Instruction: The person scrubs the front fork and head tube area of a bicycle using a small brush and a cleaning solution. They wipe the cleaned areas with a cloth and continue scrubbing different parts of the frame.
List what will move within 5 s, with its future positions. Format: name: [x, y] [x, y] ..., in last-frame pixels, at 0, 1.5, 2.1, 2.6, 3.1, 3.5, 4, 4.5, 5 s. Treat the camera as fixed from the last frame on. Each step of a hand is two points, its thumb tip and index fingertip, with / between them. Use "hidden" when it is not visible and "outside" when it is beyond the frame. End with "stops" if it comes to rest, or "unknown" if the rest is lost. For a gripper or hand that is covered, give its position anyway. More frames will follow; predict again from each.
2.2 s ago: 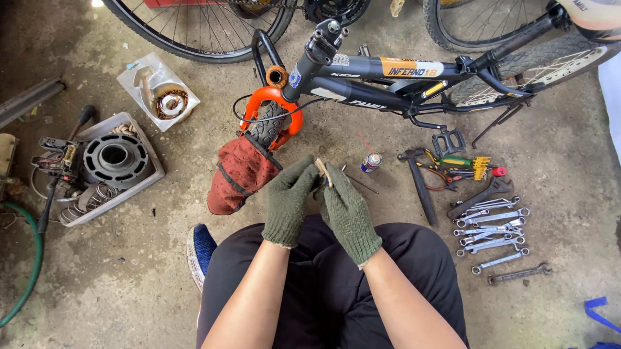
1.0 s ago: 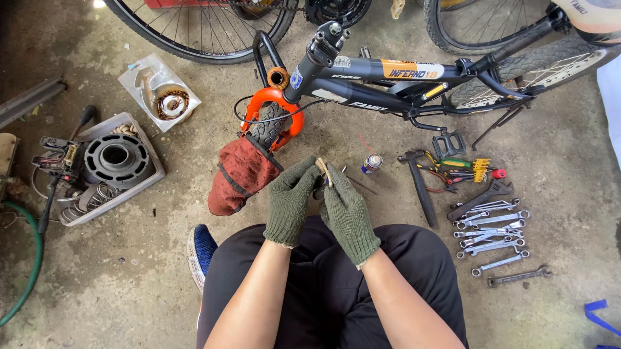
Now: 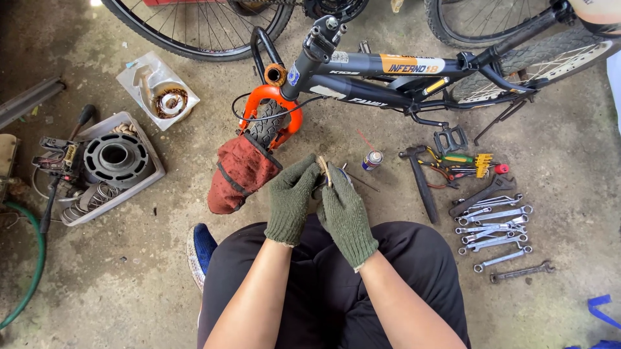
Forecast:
small toothbrush: [326, 173] [322, 174] [340, 169] [352, 157] [352, 157] [329, 168] [326, 173] [319, 173] [324, 169]
small metal bolt: hidden hidden hidden [331, 172] [332, 169] [326, 165] [320, 160] [311, 160] [314, 161]
left hand: [314, 166]/[310, 156] [306, 165]/[301, 154] [314, 172]/[319, 161] [322, 176]/[327, 171] [326, 175]/[319, 165] [309, 170]/[319, 164] [312, 171]/[318, 169] [307, 169]/[308, 167] [315, 171]/[318, 166]
right hand: [322, 197]/[322, 169] [316, 194]/[322, 171] [325, 184]/[328, 175] [340, 173]/[337, 169] [345, 173]/[340, 163] [334, 185]/[342, 168] [329, 187]/[327, 187] [323, 189]/[320, 184] [326, 186]/[325, 179]

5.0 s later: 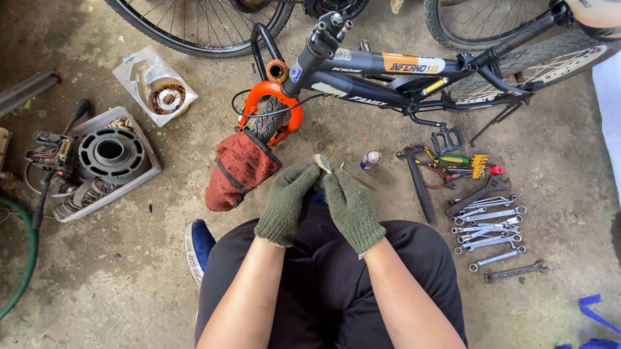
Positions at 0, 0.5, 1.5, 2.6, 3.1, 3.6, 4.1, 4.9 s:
right hand: [328, 182]/[327, 175] [333, 179]/[331, 175] [328, 180]/[326, 176] [321, 182]/[322, 185] [321, 180]/[324, 183] [323, 181]/[322, 184] [327, 179]/[326, 182] [313, 184]/[318, 176]

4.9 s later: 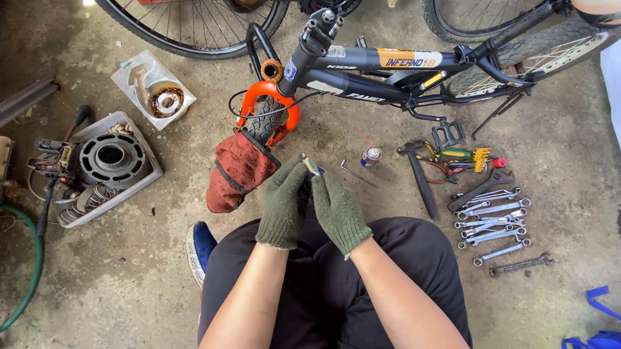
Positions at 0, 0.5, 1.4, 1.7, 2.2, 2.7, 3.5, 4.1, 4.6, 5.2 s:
left hand: [309, 167]/[305, 158] [314, 175]/[316, 165] [319, 178]/[324, 173] [310, 167]/[308, 158] [319, 172]/[316, 165] [313, 167]/[309, 158] [312, 172]/[319, 162] [313, 176]/[321, 166] [295, 172]/[300, 157] [309, 171]/[307, 162]
right hand: [310, 184]/[316, 176] [318, 184]/[317, 185] [325, 181]/[322, 182] [319, 182]/[317, 186] [317, 184]/[312, 175] [317, 184]/[315, 178] [322, 182]/[317, 183] [321, 182]/[318, 178] [299, 194]/[309, 177] [316, 182]/[312, 176]

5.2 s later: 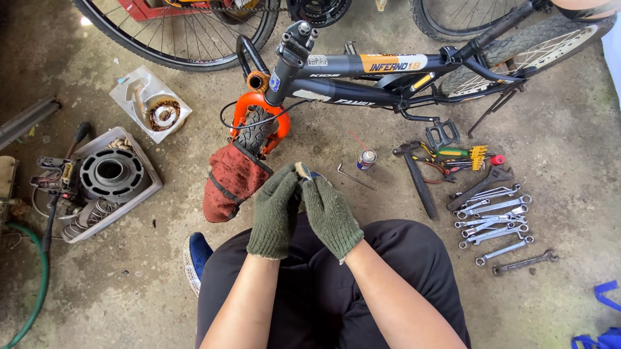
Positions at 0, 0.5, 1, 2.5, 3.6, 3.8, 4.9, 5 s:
small toothbrush: [306, 174] [307, 174] [313, 172] [313, 167] [310, 178] [318, 176] [328, 15] [325, 16]
left hand: [299, 178]/[297, 168] [299, 178]/[303, 169] [313, 180]/[308, 169] [306, 182]/[308, 172] [300, 174]/[298, 161] [320, 187]/[303, 162] [321, 181]/[321, 160] [323, 180]/[322, 160]
right hand: [307, 187]/[304, 182] [308, 187]/[302, 178] [313, 188]/[309, 184] [314, 181]/[312, 184] [316, 190]/[311, 171] [320, 187]/[319, 170] [307, 26]/[307, 3] [304, 23]/[307, 9]

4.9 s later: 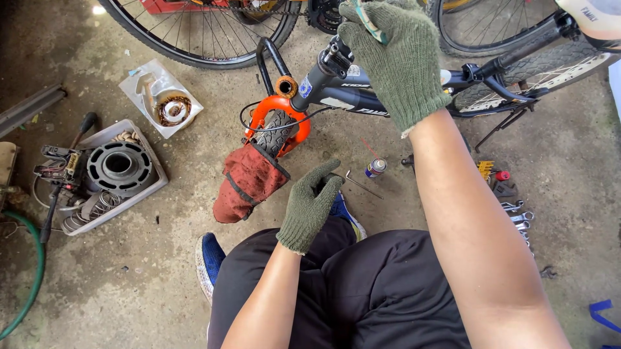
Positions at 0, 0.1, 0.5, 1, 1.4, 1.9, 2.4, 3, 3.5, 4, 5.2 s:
small toothbrush: [368, 21] [363, 21] [363, 27] [357, 32] [371, 26] [368, 22] [437, 47] [333, 175] [317, 177] [289, 114] [290, 130]
left hand: [338, 185]/[338, 164] [340, 185]/[339, 164] [340, 186]/[340, 166] [342, 187]/[342, 167] [343, 188]/[343, 169] [344, 187]/[344, 169] [343, 187]/[345, 170] [295, 178]/[295, 162] [268, 170]/[261, 153] [235, 159]/[230, 146] [265, 110]/[258, 114]
right hand: [344, 30]/[348, 7] [341, 27]/[346, 13] [339, 32]/[345, 15] [339, 40]/[351, 27] [345, 35]/[349, 23] [340, 36]/[351, 30] [395, 52]/[396, 37] [319, 182]/[307, 185] [303, 189]/[301, 184] [274, 129]/[273, 133] [291, 136]/[292, 136]

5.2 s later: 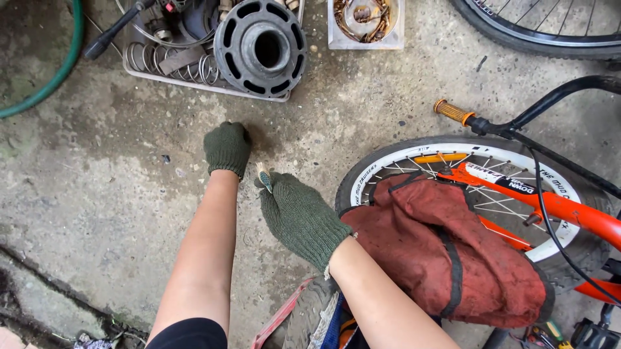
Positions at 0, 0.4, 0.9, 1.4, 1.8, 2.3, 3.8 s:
small toothbrush: [266, 183] [278, 162] [328, 138] [354, 152] [355, 146] [354, 146] [352, 142]
left hand: [245, 131]/[237, 135] [268, 134]/[263, 137] [294, 133]/[296, 134] [322, 142]/[335, 144] [325, 142]/[330, 131] [330, 137]/[330, 126] [321, 144]/[322, 124]
right hand: [267, 194]/[269, 189] [273, 181]/[274, 173] [303, 141]/[314, 134] [335, 162]/[334, 136] [329, 164]/[340, 139] [326, 160]/[336, 136] [333, 143]/[329, 130]

